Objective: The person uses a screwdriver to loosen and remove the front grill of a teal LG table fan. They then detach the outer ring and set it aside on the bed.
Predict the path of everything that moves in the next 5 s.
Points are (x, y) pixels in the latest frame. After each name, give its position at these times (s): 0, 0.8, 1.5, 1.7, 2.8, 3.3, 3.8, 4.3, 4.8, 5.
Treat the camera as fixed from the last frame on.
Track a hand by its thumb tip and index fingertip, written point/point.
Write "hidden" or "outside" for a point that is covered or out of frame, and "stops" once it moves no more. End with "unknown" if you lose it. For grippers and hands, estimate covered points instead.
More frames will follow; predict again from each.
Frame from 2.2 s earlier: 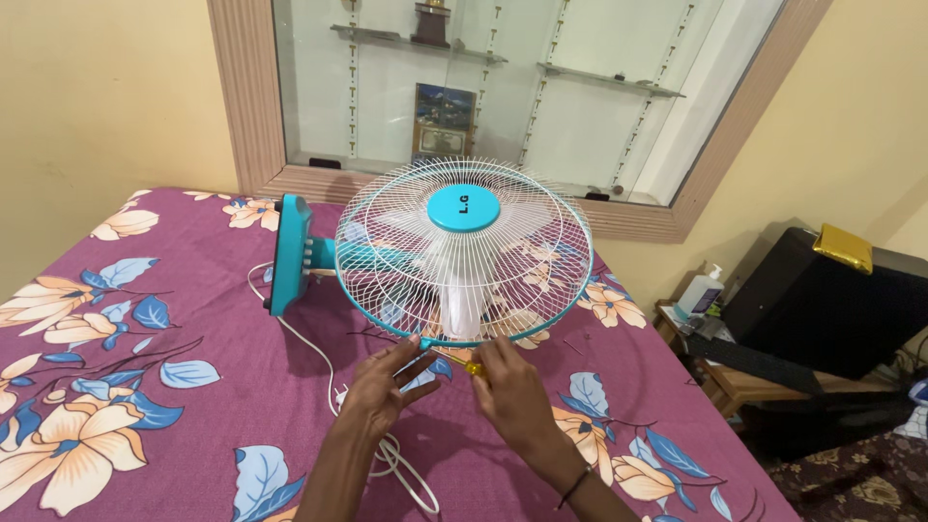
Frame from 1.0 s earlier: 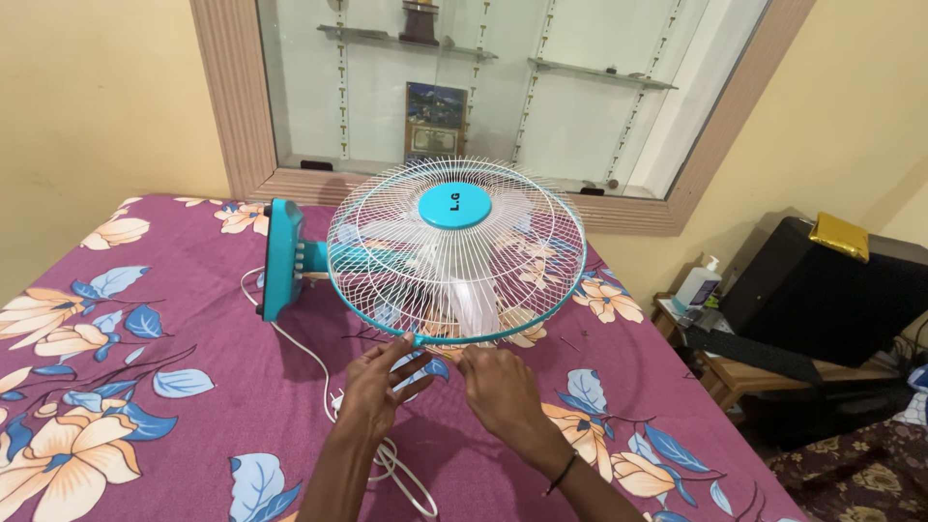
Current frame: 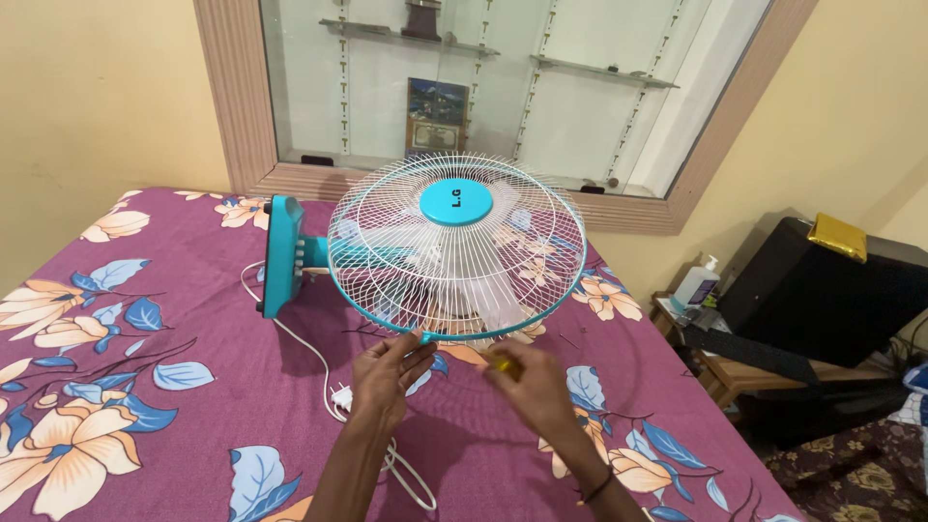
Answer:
yellow-handled screwdriver: (505, 365) (565, 322) (565, 338) (567, 343) (572, 343) (577, 340) (525, 354) (463, 370) stops
left hand: (416, 334)/(415, 339) (419, 340)/(393, 336) (367, 311)/(333, 326) (382, 312)/(343, 313) (351, 335)/(362, 337) (394, 329)/(361, 333) (411, 295)/(359, 301) (399, 305)/(360, 302) stops
right hand: (479, 367)/(485, 352) (580, 280)/(562, 280) (584, 303)/(567, 304) (586, 309)/(572, 311) (591, 308)/(580, 312) (586, 306)/(571, 307) (554, 366)/(539, 376) (458, 379)/(462, 360) (455, 376)/(459, 359) (452, 376)/(456, 357)

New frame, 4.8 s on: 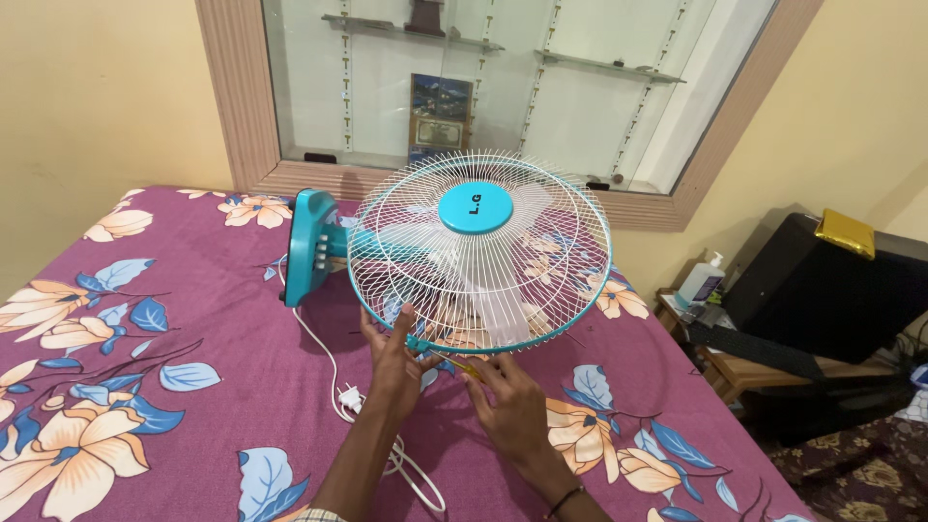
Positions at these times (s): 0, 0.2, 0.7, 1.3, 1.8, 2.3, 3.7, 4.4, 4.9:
yellow-handled screwdriver: (468, 370) (471, 372) (464, 363) (468, 356) (469, 352) (458, 350) (458, 347) (454, 356) (462, 349)
left hand: (407, 308)/(369, 301) (407, 308)/(370, 301) (371, 313)/(360, 307) (405, 329)/(414, 334) (403, 326)/(413, 337) (402, 327)/(404, 335) stops
right hand: (467, 380)/(470, 363) (464, 380)/(468, 362) (463, 375)/(464, 351) (466, 366)/(470, 348) (467, 361)/(477, 354) (459, 358)/(471, 359) (475, 359)/(470, 348) (462, 346)/(457, 368) (472, 363)/(472, 345)

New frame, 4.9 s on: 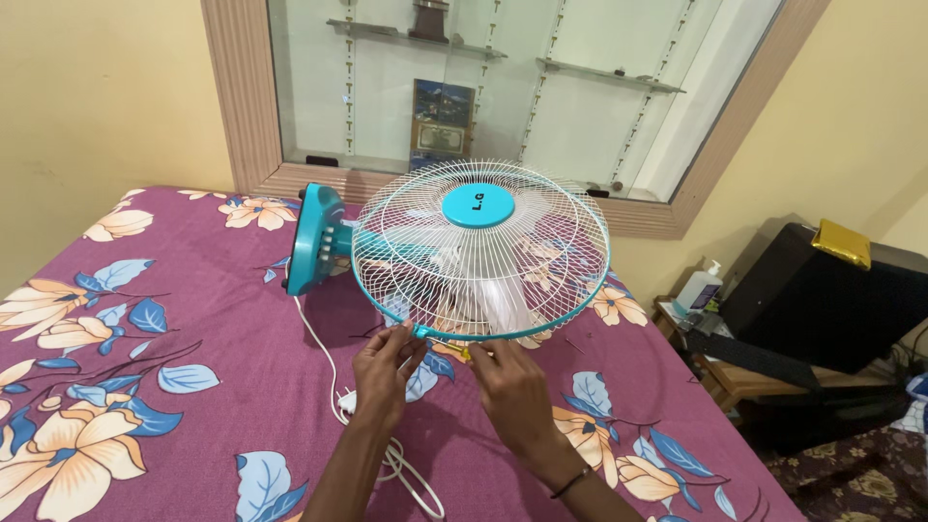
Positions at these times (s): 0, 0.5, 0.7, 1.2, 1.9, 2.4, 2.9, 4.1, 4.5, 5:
yellow-handled screwdriver: (463, 352) (457, 349) (453, 346) (452, 356) (480, 350) (462, 355) (463, 348) (452, 348) (447, 351) (458, 370)
right hand: (472, 366)/(473, 348) (473, 360)/(470, 342) (477, 362)/(471, 347) (459, 356)/(457, 378) (479, 363)/(479, 341) (490, 371)/(476, 351) (482, 358)/(472, 339) (460, 363)/(463, 353) (453, 352)/(450, 364) (464, 360)/(447, 377)

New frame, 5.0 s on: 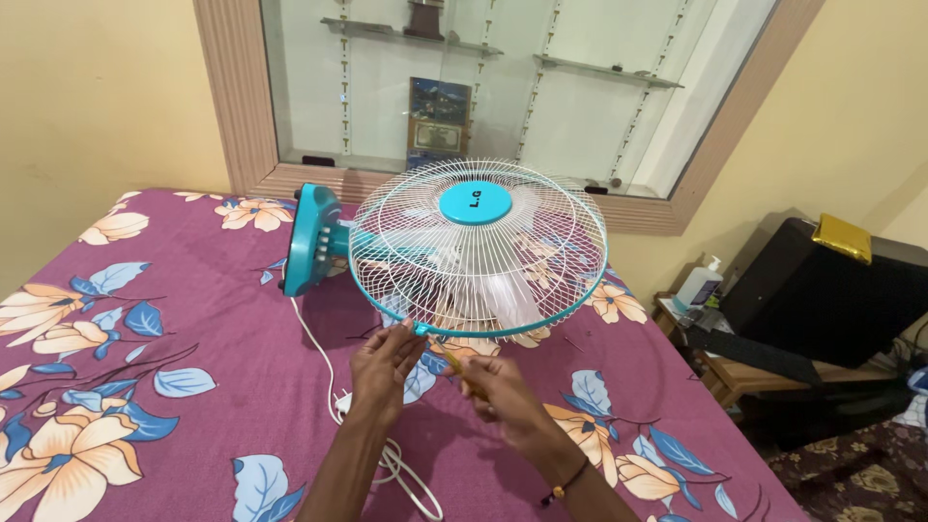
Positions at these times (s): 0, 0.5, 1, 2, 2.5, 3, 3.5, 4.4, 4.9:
yellow-handled screwdriver: (460, 370) (463, 351) (460, 343) (453, 347) (460, 369) (467, 360) (465, 349) stops
right hand: (466, 360)/(449, 377) (472, 366)/(472, 348) (471, 359)/(469, 344) (458, 348)/(467, 361) (468, 359)/(467, 366) (474, 370)/(474, 357) (473, 363)/(474, 350) stops

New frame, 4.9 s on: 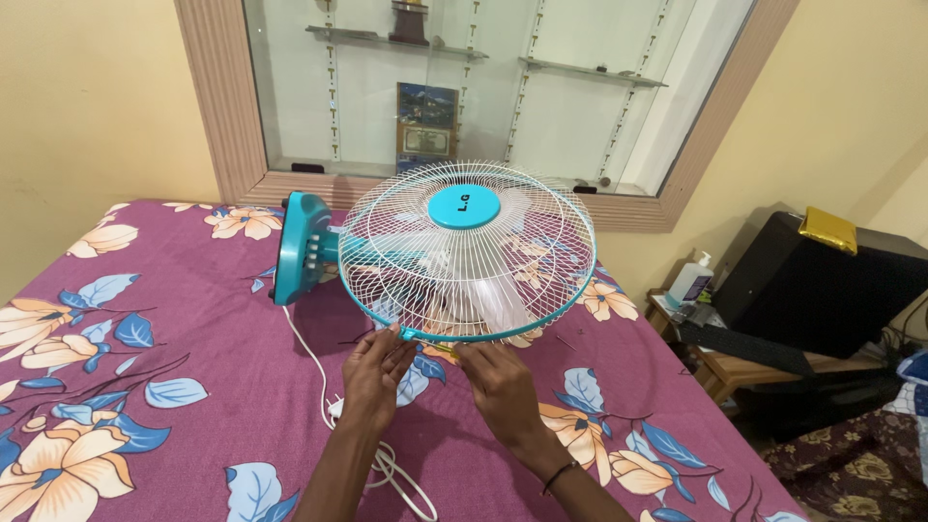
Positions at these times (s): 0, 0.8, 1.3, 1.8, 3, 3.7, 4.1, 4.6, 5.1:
right hand: (458, 364)/(456, 349) (459, 365)/(455, 348) (448, 368)/(462, 359) (458, 358)/(458, 351) (453, 361)/(451, 377) (450, 371)/(453, 357) (450, 366)/(454, 352) stops

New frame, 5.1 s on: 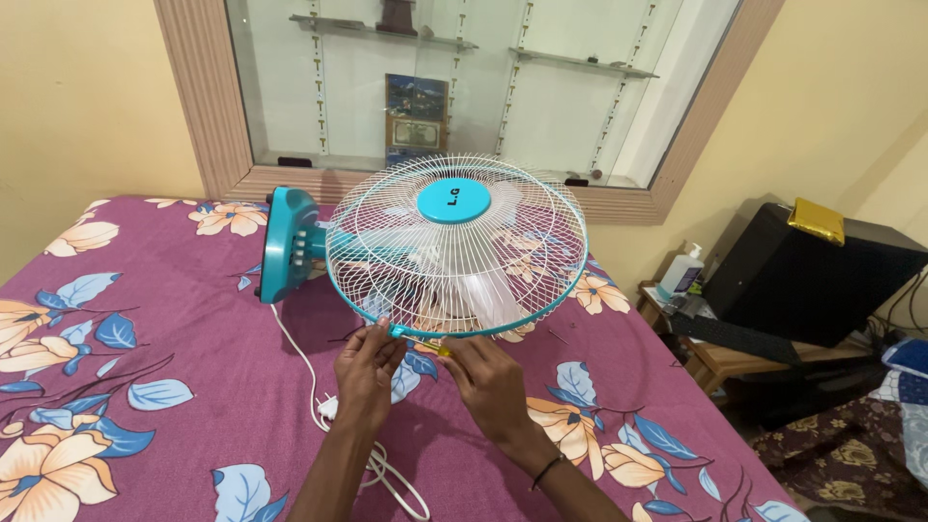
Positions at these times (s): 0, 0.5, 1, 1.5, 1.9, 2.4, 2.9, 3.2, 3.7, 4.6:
right hand: (440, 361)/(445, 346) (440, 353)/(445, 348) (436, 352)/(438, 364) (443, 355)/(435, 371) (458, 364)/(453, 367) (446, 368)/(449, 354) (446, 362)/(448, 349) stops

